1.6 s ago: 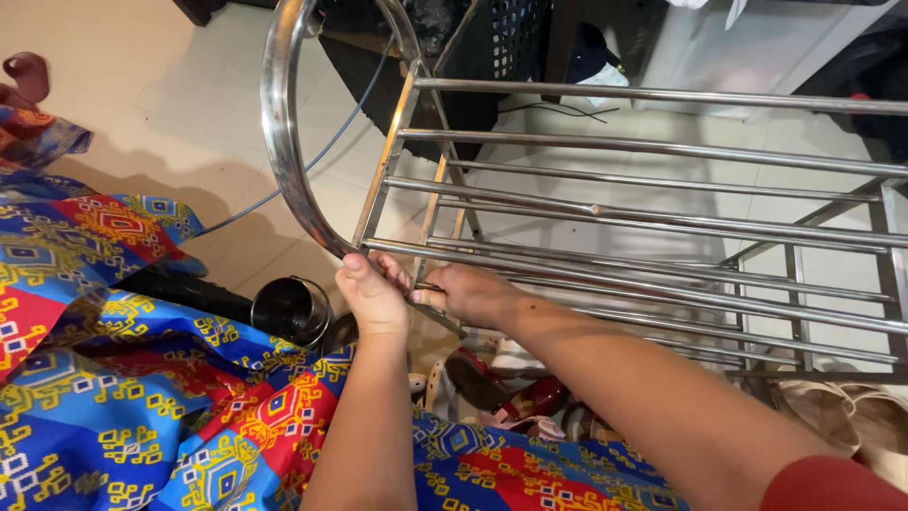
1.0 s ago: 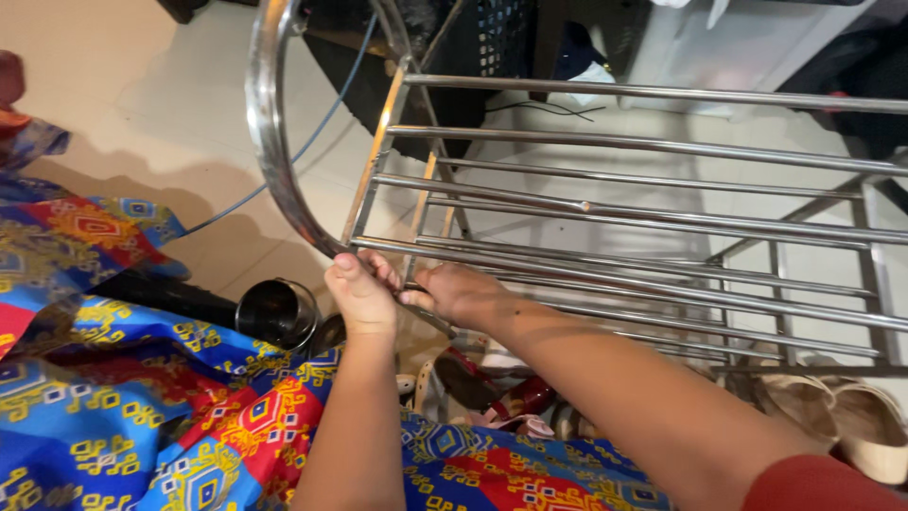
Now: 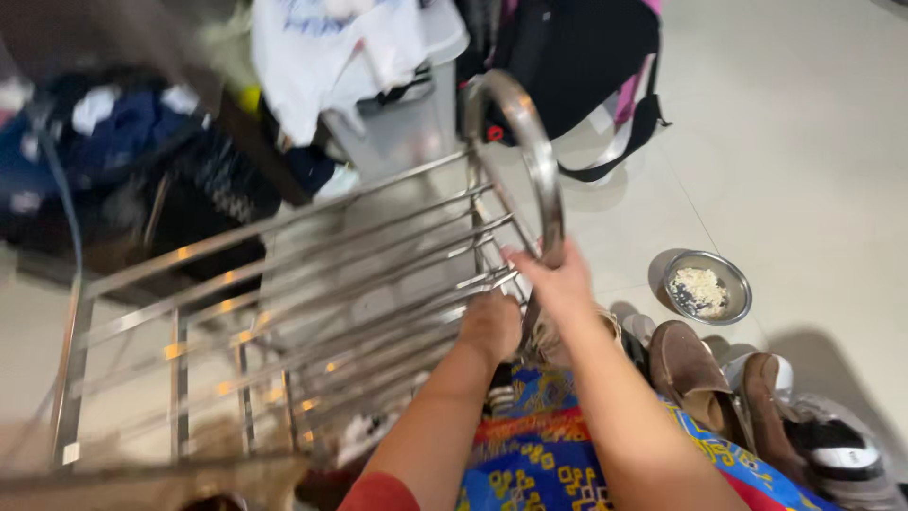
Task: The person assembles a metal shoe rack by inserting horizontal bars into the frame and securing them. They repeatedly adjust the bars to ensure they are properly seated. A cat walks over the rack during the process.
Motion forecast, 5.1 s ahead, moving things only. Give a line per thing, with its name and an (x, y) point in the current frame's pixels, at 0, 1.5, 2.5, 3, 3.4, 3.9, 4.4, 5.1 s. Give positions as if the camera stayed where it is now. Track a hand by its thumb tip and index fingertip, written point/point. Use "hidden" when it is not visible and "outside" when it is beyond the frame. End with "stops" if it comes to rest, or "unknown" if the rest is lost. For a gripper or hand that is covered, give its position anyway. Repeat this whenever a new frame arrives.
stainless steel shoe rack: (312, 312) (319, 316) (313, 317) (315, 314) (311, 311) (336, 309) (345, 312) (342, 316)
left hand: (510, 310)/(509, 303) (516, 324)/(513, 301) (523, 307)/(526, 297) (527, 314)/(526, 304) (523, 321)/(516, 306) (509, 271)/(505, 264) (505, 267)/(507, 265) (490, 235)/(489, 234)
right hand: (507, 253)/(528, 249) (540, 243)/(546, 257) (533, 244)/(541, 256) (535, 247)/(539, 260) (533, 249)/(536, 263) (538, 245)/(542, 259) stops

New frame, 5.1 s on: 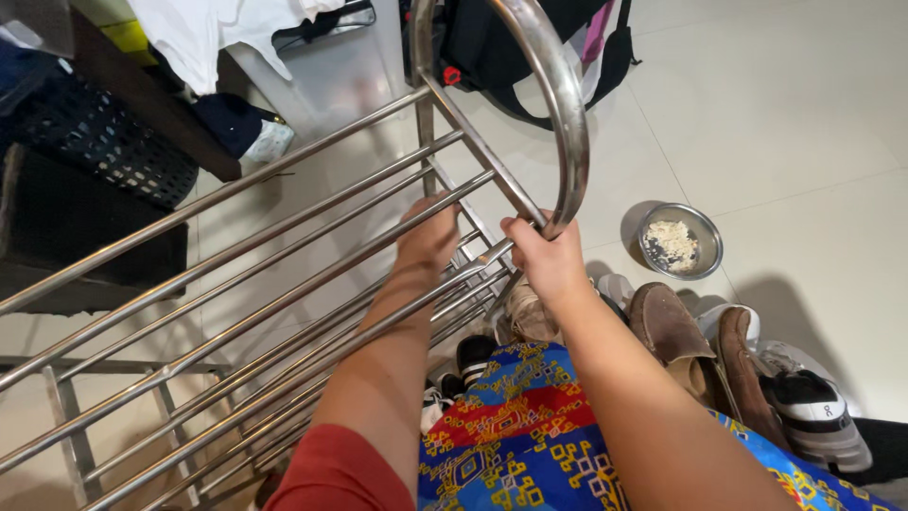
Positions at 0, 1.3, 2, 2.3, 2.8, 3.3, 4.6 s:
stainless steel shoe rack: (277, 312) (308, 285) (327, 282) (333, 277) (331, 279) (283, 303) (252, 367)
bent metal bar: (248, 321) (286, 313) (319, 295) (325, 292) (322, 297) (282, 314) (253, 381)
left hand: (452, 204)/(451, 203) (426, 181)/(416, 176) (431, 178)/(426, 176) (430, 177)/(422, 180) (431, 177)/(419, 177) (499, 301)/(484, 306) (500, 292)/(489, 286)
right hand: (507, 222)/(518, 238) (496, 236)/(505, 250) (503, 238)/(508, 246) (509, 236)/(510, 238) (505, 236)/(509, 246) (499, 222)/(520, 243) (489, 212)/(508, 265)

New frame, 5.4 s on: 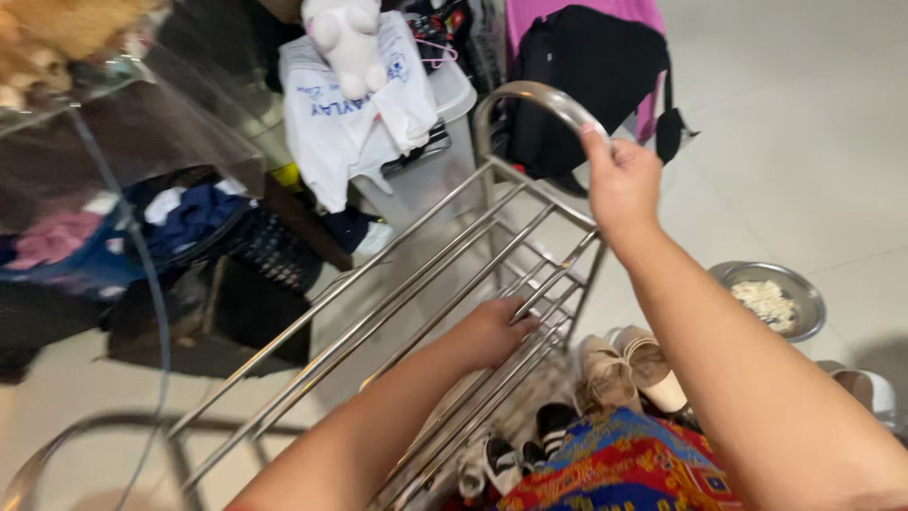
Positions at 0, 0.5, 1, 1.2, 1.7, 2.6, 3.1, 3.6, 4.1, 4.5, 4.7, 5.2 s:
stainless steel shoe rack: (404, 341) (404, 337) (424, 325) (422, 326) (409, 336) (401, 322) (408, 321) (447, 317) (385, 328) (369, 337) (372, 352) (390, 336)
bent metal bar: (404, 355) (402, 352) (424, 337) (422, 339) (408, 340) (414, 322) (420, 313) (469, 312) (392, 325) (375, 328) (370, 348) (388, 326)
left hand: (540, 322)/(528, 323) (523, 294)/(515, 324) (534, 287)/(532, 317) (531, 286)/(527, 311) (334, 442)/(327, 413) (162, 445)/(206, 470) (228, 490)/outside unknown
right hand: (586, 125)/(597, 178) (544, 105)/(566, 152) (549, 99)/(574, 149) (550, 100)/(575, 148) (540, 104)/(566, 144) (509, 63)/(549, 81) (514, 70)/(541, 78) (492, 66)/(501, 65) (486, 70)/(494, 64) (505, 77)/(543, 92) (509, 90)/(550, 107) (568, 102)/(598, 119)

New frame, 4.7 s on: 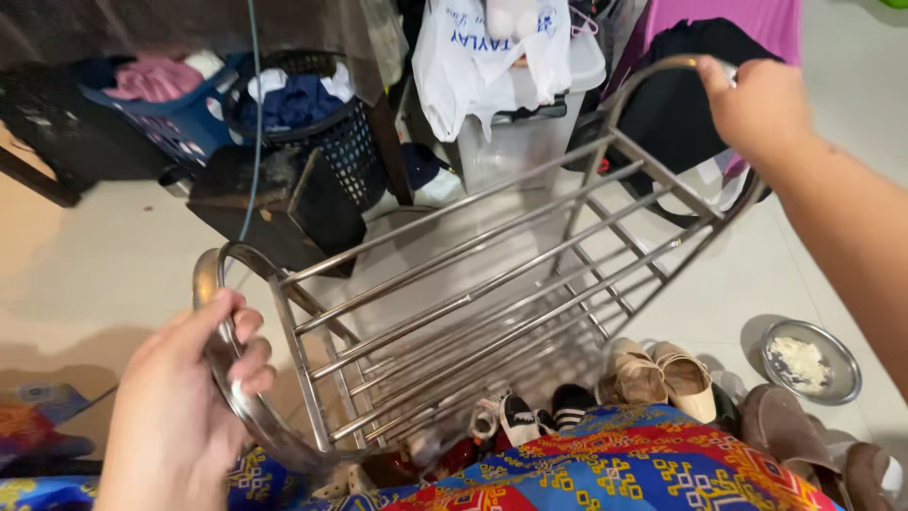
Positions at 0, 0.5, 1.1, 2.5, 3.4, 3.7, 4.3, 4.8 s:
bent metal bar: (497, 285) (508, 271) (491, 274) (484, 280) (480, 279) (478, 285) (489, 287) (500, 290)
left hand: (225, 297)/(238, 314) (273, 223)/(262, 241) (435, 291)/(409, 253) (439, 306)/(434, 305) (438, 303)/(437, 301) (441, 307)/(436, 302) (442, 319)/(428, 312) (445, 320)/(429, 312)
right hand: (707, 70)/(736, 103) (768, 102)/(785, 131) (490, 268)/(496, 240) (490, 294)/(499, 286) (487, 288)/(500, 286) (490, 295)/(500, 289) (522, 293)/(532, 280) (603, 268)/(631, 256)

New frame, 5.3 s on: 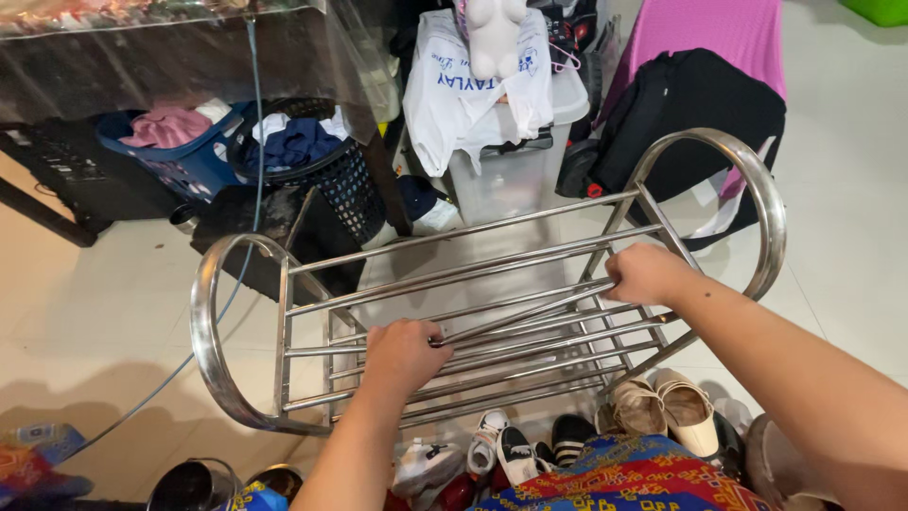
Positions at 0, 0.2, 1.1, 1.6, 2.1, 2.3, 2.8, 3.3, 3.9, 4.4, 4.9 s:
bent metal bar: (490, 325) (489, 321) (486, 316) (484, 317) (485, 328) (477, 331) (485, 317) (477, 312) (482, 345) (487, 343) (473, 340)
left hand: (447, 350)/(437, 344) (442, 344)/(431, 347) (439, 331)/(429, 338) (432, 335)/(427, 336) (432, 346)/(422, 347) (432, 347)/(420, 346) (430, 342)/(403, 338) (401, 340)/(383, 325) (402, 356)/(385, 341) (406, 328)/(382, 354) (274, 291)/(230, 291)
right hand: (601, 299)/(622, 285) (594, 286)/(630, 277) (610, 284)/(611, 278) (660, 280)/(662, 250) (680, 272)/(657, 249) (649, 292)/(635, 263) (609, 298)/(661, 282) (627, 284)/(645, 268) (629, 352)/(659, 341) (631, 349)/(650, 328) (615, 354)/(649, 331)

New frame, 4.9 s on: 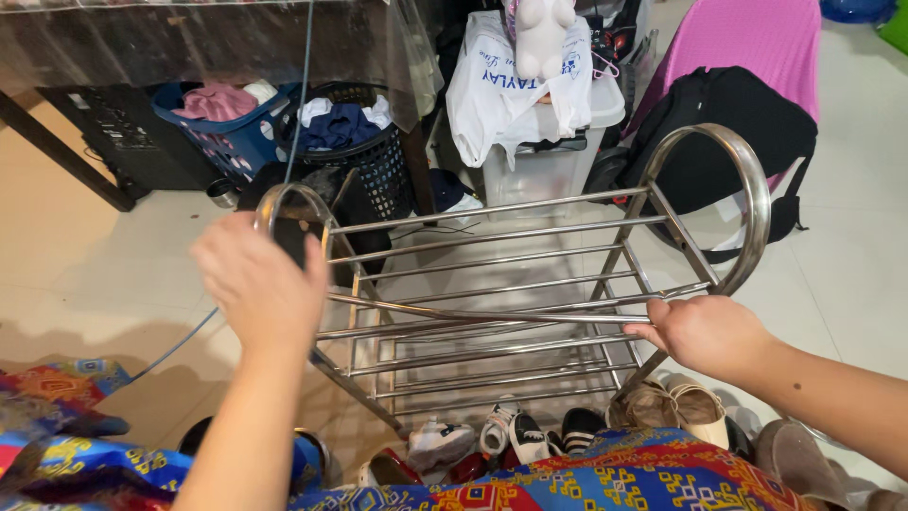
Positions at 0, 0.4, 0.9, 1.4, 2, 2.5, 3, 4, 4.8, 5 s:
bent metal bar: (497, 317) (494, 294) (453, 183) (485, 238) (485, 333) (486, 329) (484, 313) (490, 311) (489, 287) (563, 289)
left hand: (319, 250)/(279, 246) (289, 228)/(285, 262) (289, 230)/(286, 266) (283, 231)/(280, 265) (277, 230)/(277, 267) (278, 229)/(276, 267) (277, 229)/(275, 267) (276, 229)/(275, 268) stops
right hand: (635, 337)/(670, 318) (647, 299)/(684, 281) (570, 113)/(616, 64) (627, 201)/(662, 170) (620, 364)/(656, 372) (644, 378)/(658, 369) (638, 361)/(665, 386) (656, 294)/(670, 303) (645, 319)/(672, 325) (669, 305)/(710, 335)

